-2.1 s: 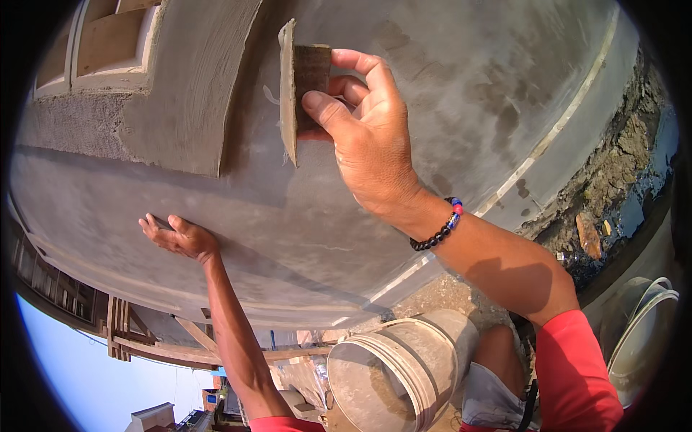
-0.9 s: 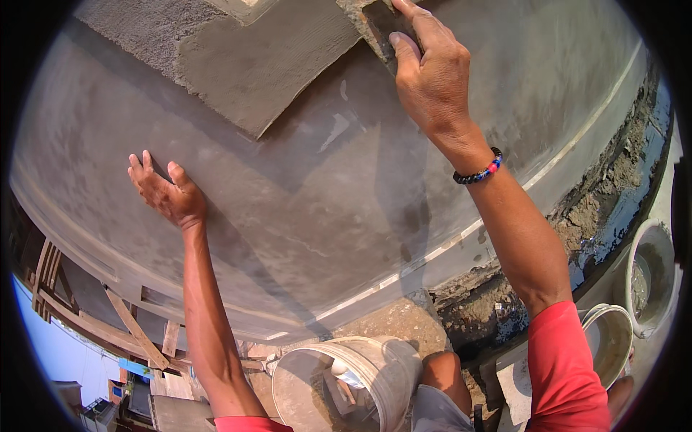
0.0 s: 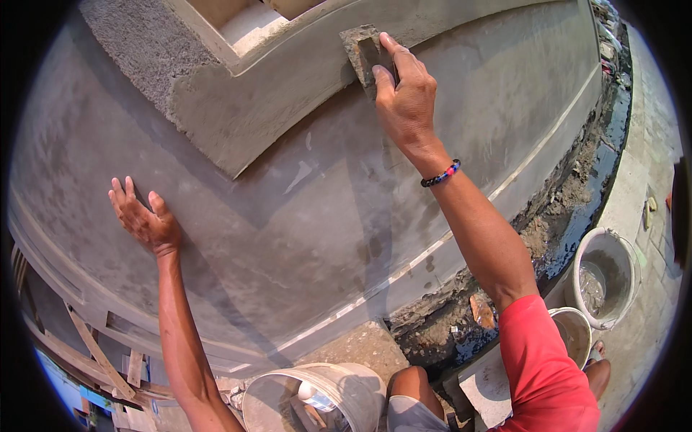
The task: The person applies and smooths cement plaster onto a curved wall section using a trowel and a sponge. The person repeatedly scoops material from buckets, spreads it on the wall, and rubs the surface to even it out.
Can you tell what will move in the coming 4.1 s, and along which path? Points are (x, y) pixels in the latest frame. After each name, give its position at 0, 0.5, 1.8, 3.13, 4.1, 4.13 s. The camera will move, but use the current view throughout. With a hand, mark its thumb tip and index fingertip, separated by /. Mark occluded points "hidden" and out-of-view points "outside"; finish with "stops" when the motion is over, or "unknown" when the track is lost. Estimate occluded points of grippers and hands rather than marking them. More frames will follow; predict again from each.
small wooden plastering float: (367, 57) (391, 51) (272, 216) (427, 258) (375, 90) (391, 98)
right hand: (380, 68)/(384, 36) (405, 59)/(407, 30) (283, 221)/(293, 191) (437, 266)/(435, 245) (395, 98)/(407, 85) (406, 97)/(419, 83)

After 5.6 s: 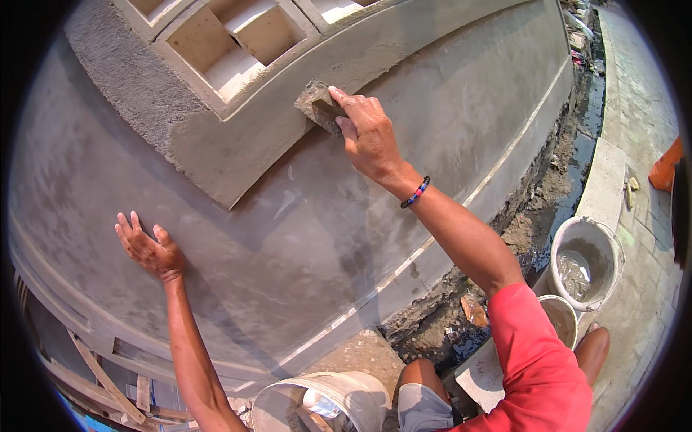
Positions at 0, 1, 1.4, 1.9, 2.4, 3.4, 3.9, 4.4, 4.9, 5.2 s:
small wooden plastering float: (320, 107) (386, 104) (316, 140) (376, 106) (337, 119) (554, 311) (548, 328) (543, 341) (560, 288) (462, 160)
right hand: (354, 114)/(348, 80) (391, 112)/(401, 101) (317, 145)/(339, 133) (372, 115)/(385, 92) (344, 134)/(343, 101) (561, 314)/(550, 292) (532, 333)/(529, 324) (552, 329)/(542, 328) (570, 276)/(565, 290) (456, 164)/(459, 163)

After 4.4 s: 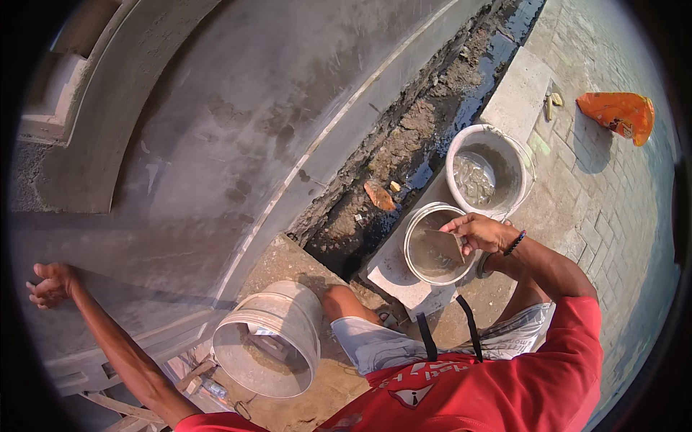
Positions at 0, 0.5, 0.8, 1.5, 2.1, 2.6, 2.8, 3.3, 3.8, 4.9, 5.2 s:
small wooden plastering float: (446, 246) (458, 202) (330, 83) (196, 109) (161, 169) (128, 197) (196, 87) (163, 140) (152, 156) (145, 165) (147, 160)
right hand: (453, 236)/(443, 232) (468, 192)/(463, 204) (321, 90)/(327, 85) (193, 115)/(204, 106) (157, 174)/(167, 167) (129, 202)/(140, 191) (193, 93)/(205, 91) (158, 144)/(171, 142) (146, 165)/(159, 156) (142, 168)/(152, 164) (145, 163)/(155, 159)

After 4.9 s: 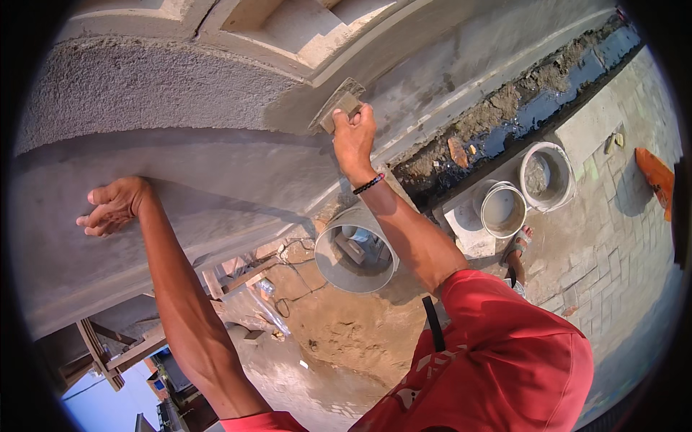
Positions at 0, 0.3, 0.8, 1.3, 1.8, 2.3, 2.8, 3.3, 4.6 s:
small wooden plastering float: (338, 107) (357, 110) (305, 151) (303, 154) (310, 155) (337, 156) (459, 78) (462, 34) (330, 131)
right hand: (337, 110)/(345, 108) (358, 114)/(361, 111) (305, 153)/(309, 148) (304, 156)/(308, 156) (312, 156)/(312, 156) (339, 156)/(334, 148) (461, 83)/(463, 68) (464, 38)/(466, 26) (330, 136)/(343, 125)

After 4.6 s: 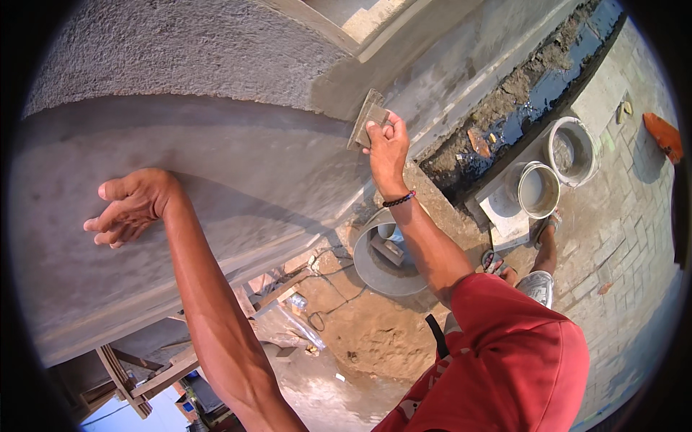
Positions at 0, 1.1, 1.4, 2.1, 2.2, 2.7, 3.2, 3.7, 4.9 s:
small wooden plastering float: (369, 120) (376, 135) (330, 167) (435, 33) (399, 78) (446, 34) (456, 21) (451, 27) hidden
left hand: (99, 186)/(92, 227) (97, 196)/(91, 233) (104, 195)/(95, 229) (101, 206)/(95, 240) (100, 209)/(95, 243) (105, 208)/(97, 240) (107, 211)/(99, 240) (107, 211)/(99, 242) (101, 215)/(96, 245)
right hand: (370, 124)/(381, 113) (381, 133)/(382, 127) (334, 166)/(335, 158) (436, 34)/(445, 29) (405, 82)/(410, 71) (451, 34)/(454, 28) (460, 22)/(464, 18) (453, 28)/(459, 24) (523, 200)/(522, 202)

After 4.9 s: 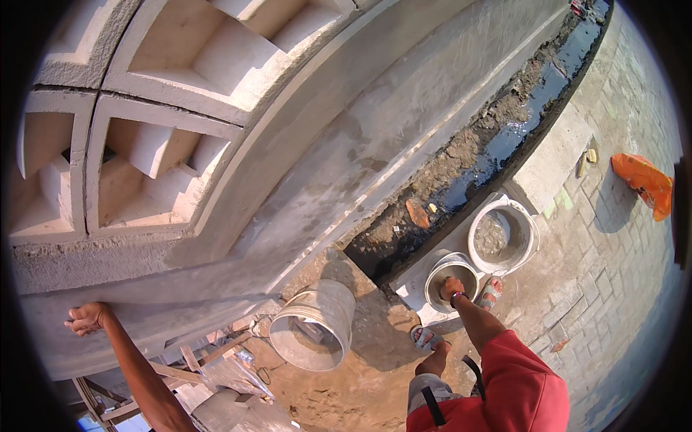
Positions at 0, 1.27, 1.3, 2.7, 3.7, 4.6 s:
small wooden plastering float: hidden (397, 66) (396, 64) (290, 174) (345, 107) (241, 232)
right hand: (444, 285)/(445, 285) (387, 88)/(413, 67) (394, 73)/(420, 53) (288, 192)/(312, 168) (342, 123)/(371, 103) (238, 249)/(258, 227)

